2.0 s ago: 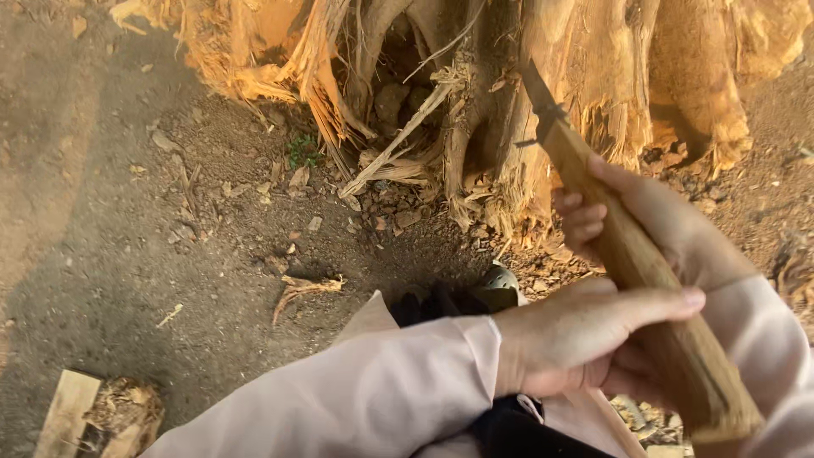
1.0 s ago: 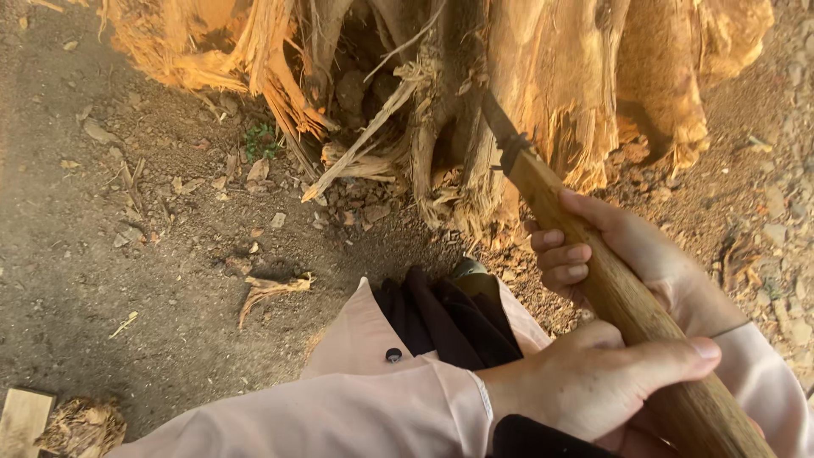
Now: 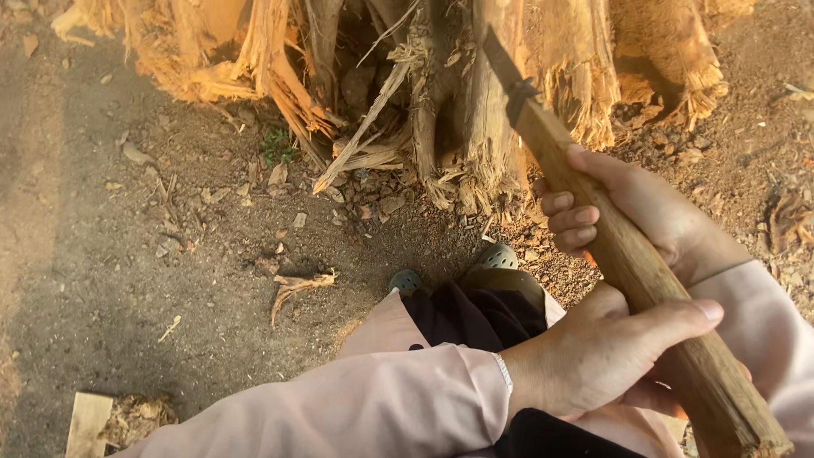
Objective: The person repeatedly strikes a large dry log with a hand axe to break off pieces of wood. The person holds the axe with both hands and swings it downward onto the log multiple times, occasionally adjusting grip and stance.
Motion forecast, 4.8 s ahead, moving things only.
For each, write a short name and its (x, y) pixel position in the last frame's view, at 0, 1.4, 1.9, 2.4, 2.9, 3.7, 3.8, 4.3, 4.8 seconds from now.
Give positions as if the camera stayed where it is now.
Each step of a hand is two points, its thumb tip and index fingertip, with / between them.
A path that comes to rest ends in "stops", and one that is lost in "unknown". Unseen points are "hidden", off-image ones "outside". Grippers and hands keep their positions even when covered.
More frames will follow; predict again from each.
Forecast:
wooden-handled axe with narrow metal blade: (610, 239) (596, 232) (605, 229) (592, 223) (573, 229) (477, 167) (435, 163) (517, 209) (550, 134)
left hand: (701, 307)/(707, 331) (698, 335)/(708, 351) (696, 306)/(698, 339) (691, 314)/(673, 352) (636, 290)/(637, 317) (513, 247)/(499, 243) (439, 255)/(424, 253) (563, 294)/(569, 318) (601, 153)/(623, 196)
right hand: (567, 146)/(543, 174) (547, 184)/(535, 211) (563, 157)/(553, 181) (560, 160)/(543, 182) (540, 146)/(528, 170) (474, 127)/(464, 153) (423, 138)/(426, 161) (497, 144)/(489, 176) (508, 73)/(506, 106)

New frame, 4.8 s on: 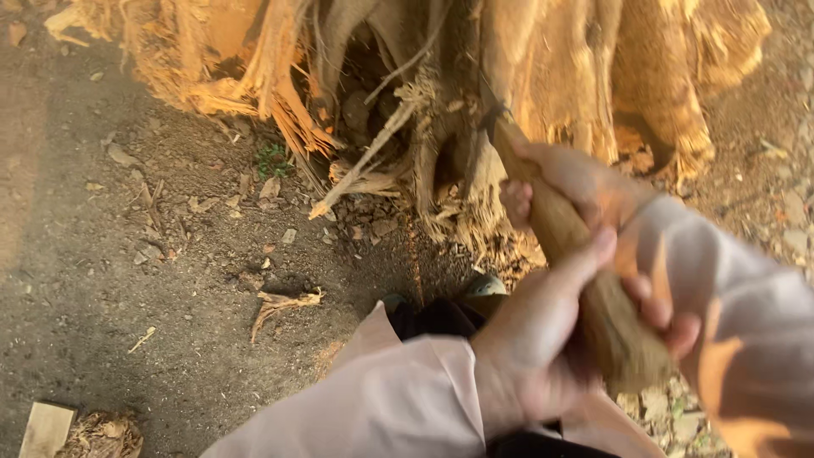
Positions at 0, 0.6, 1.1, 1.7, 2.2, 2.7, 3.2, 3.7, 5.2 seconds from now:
wooden-handled axe with narrow metal blade: (549, 210) (388, 166) (490, 215) (520, 250) (626, 239) (643, 219) (631, 146) (655, 198) (648, 238)
left hand: (600, 244)/(620, 292) (321, 242)/(321, 258) (511, 329)/(531, 371) (563, 274)/(598, 317) (712, 312)/(741, 387) (740, 245)/(769, 326) (698, 129)/(729, 193) (720, 212)/(723, 254) (726, 252)/(722, 294)
right hand: (511, 139)/(507, 169) (353, 157)/(346, 184) (484, 159)/(471, 177) (495, 179)/(484, 196) (632, 241)/(601, 276) (616, 192)/(588, 228) (580, 131)/(560, 166) (609, 149)/(589, 179) (582, 167)/(575, 197)

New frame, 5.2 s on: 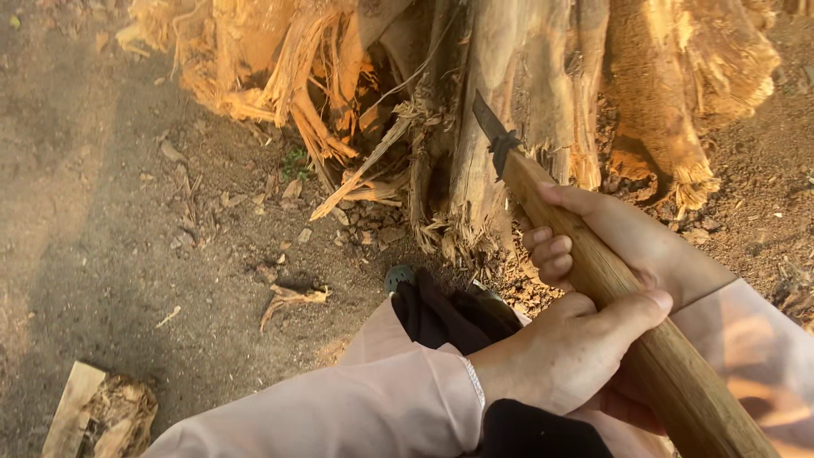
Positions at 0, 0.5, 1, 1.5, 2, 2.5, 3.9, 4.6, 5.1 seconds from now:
wooden-handled axe with narrow metal blade: (595, 267) (575, 253) (577, 222) (465, 191) (614, 174) (582, 234) (459, 285) (448, 269) (503, 241)
dark brown strip of bark: hidden hidden hidden hidden hidden hidden (458, 41) (448, 65) (407, 97)
left hand: (657, 288)/(663, 332) (625, 269)/(643, 322) (626, 231)/(654, 291) (463, 152)/(487, 173) (674, 166)/(690, 207) (415, 137)/(419, 152) (470, 96)/(457, 66) (459, 76)/(439, 87) (413, 115)/(413, 132)
right hand: (542, 191)/(535, 220) (522, 178)/(520, 206) (520, 152)/(521, 184) (448, 118)/(448, 131) (542, 136)/(518, 161) (545, 217)/(560, 213) (452, 230)/(444, 261) (454, 198)/(437, 228) (478, 225)/(501, 243)

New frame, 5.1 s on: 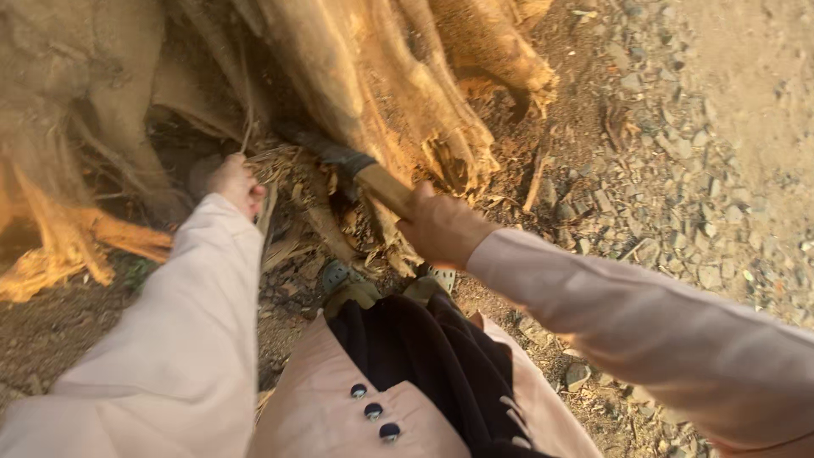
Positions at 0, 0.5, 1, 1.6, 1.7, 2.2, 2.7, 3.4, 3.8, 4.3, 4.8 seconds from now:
wooden-handled axe with narrow metal blade: (426, 216) (477, 293) (511, 258) (487, 261) (482, 268) (477, 299) (503, 299) (514, 291) (490, 238) (526, 292) (504, 319)
dark brown strip of bark: (261, 165) (274, 194) (286, 221) (286, 221) (275, 215) (316, 239) (339, 235) (236, 420) (251, 420) stops
left hand: (239, 142)/(253, 160) (254, 232)/(277, 238) (270, 293)/(284, 296) (259, 232)/(257, 250) (282, 215)/(270, 234) (325, 237)/(319, 234) (350, 217)/(330, 221) (220, 375)/(125, 429) (325, 288)/(323, 281) (476, 315)/(446, 287) (548, 353)/(557, 356)
right hand: (397, 220)/(422, 217) (427, 258)/(445, 288) (494, 254)/(525, 282) (474, 261)/(492, 280) (468, 268)/(486, 288) (470, 301)/(478, 317) (473, 294)/(498, 323) (497, 295)/(511, 305) (461, 212)/(446, 228) (480, 267)/(473, 276) (440, 260)/(440, 275)

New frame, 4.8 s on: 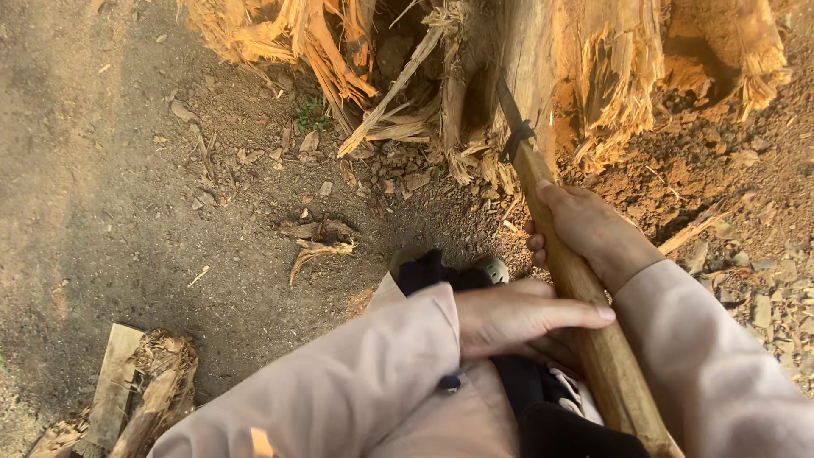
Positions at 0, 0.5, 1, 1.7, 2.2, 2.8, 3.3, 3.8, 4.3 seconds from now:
wooden-handled axe with narrow metal blade: (572, 270) (546, 234) (520, 270) (567, 236) (549, 213) (565, 217) (559, 168) (532, 148) (547, 204)
left hand: (601, 304)/(606, 340) (586, 275)/(585, 307) (547, 358)/(560, 360) (619, 309)/(619, 319) (587, 271)/(579, 285) (609, 304)/(608, 307) (595, 226)/(594, 242) (565, 202)/(568, 222) (588, 288)/(598, 297)
right hand: (545, 183)/(534, 207) (531, 168)/(513, 180) (513, 201)/(507, 220) (550, 168)/(535, 187) (540, 135)/(529, 167) (551, 139)/(540, 165) (547, 110)/(536, 136) (527, 115)/(520, 141) (542, 149)/(536, 176)

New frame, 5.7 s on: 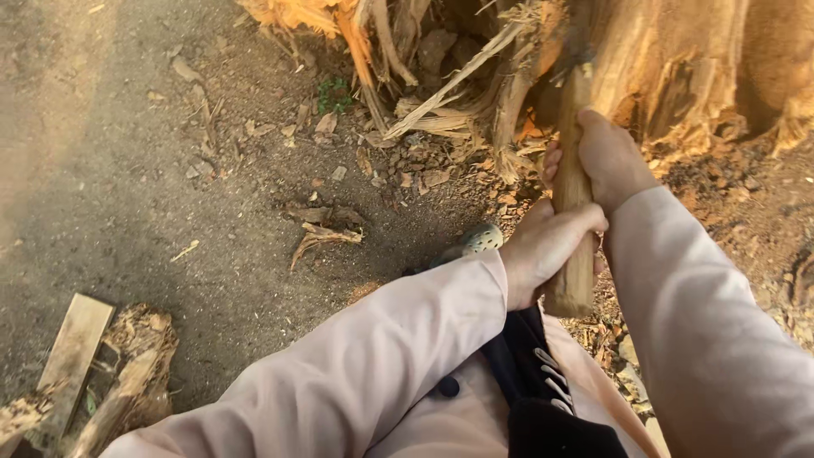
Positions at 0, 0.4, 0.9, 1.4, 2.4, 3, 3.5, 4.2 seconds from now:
wooden-handled axe with narrow metal blade: (572, 153) (565, 143) (593, 145) (586, 159) (547, 183) (656, 252) (786, 297) outside
left hand: (601, 226)/(601, 231) (582, 164)/(581, 193) (641, 187)/(609, 210) (632, 204)/(613, 226) (598, 221)/(587, 234) (714, 328)/(692, 333) outside outside
right hand: (579, 110)/(561, 132) (573, 105)/(555, 127) (599, 100)/(564, 117) (582, 108)/(540, 121) (532, 121)/(523, 144) (659, 160)/(628, 183) (770, 250)/(738, 242) outside

